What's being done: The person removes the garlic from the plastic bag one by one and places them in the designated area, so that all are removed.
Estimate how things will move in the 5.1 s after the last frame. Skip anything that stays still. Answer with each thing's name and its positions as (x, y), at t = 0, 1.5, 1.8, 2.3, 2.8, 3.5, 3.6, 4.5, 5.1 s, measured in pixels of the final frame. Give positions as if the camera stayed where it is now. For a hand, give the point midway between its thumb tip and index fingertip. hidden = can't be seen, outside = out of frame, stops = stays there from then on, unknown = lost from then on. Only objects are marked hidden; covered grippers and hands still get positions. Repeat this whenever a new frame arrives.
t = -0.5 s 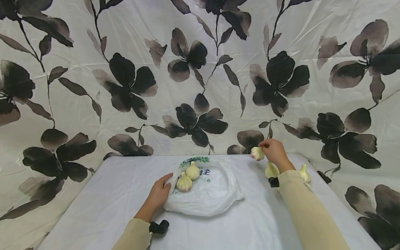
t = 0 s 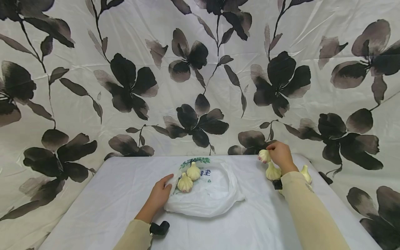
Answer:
garlic bulb with purple base: (264, 156) (270, 163) stops
right hand: (262, 149) (267, 155) (265, 153) (255, 149) (244, 149) (228, 153) (226, 154) (206, 162) (195, 164)

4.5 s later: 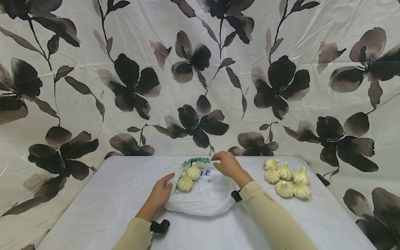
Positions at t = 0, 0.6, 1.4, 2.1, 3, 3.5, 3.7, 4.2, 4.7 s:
purple-streaked garlic bulb: (185, 183) (185, 183) (185, 183) (186, 185) (193, 184) (201, 179) (205, 179) (216, 176) (228, 173)
right hand: (207, 161) (196, 164) (183, 170) (178, 176) (184, 173) (193, 168) (196, 167) (208, 165) (222, 162)

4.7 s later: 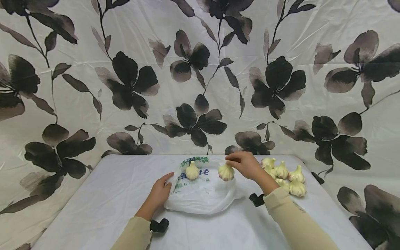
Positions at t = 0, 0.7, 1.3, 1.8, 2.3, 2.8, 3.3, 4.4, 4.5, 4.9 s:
purple-streaked garlic bulb: (226, 172) (245, 171) (256, 176) (261, 179) (264, 182) (269, 184) (274, 186) stops
right hand: (220, 161) (239, 160) (250, 165) (254, 169) (259, 174) (261, 176) (266, 178) (257, 173) (254, 172) (245, 171)

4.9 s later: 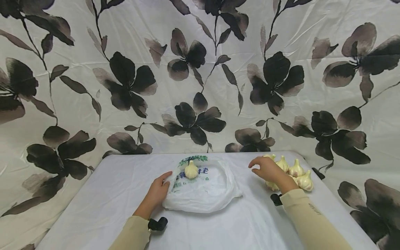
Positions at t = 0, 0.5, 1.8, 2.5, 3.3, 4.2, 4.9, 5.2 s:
pale garlic bulb: (191, 171) (191, 171) (191, 171) (191, 171) (191, 171) (193, 173) (202, 170) (210, 171)
right hand: (244, 168) (231, 165) (205, 157) (196, 157) (185, 163) (188, 164) (198, 161) (205, 161)

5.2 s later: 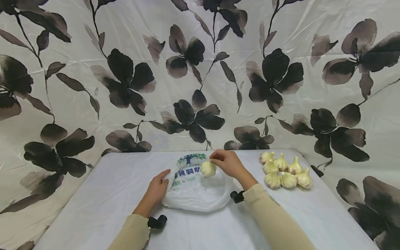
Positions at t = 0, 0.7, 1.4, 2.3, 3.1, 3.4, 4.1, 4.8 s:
pale garlic bulb: (209, 169) (227, 170) (252, 175) (275, 183) (287, 192) stops
right hand: (204, 159) (223, 160) (248, 164) (272, 175) (281, 182) (282, 183) (281, 182) (273, 176)

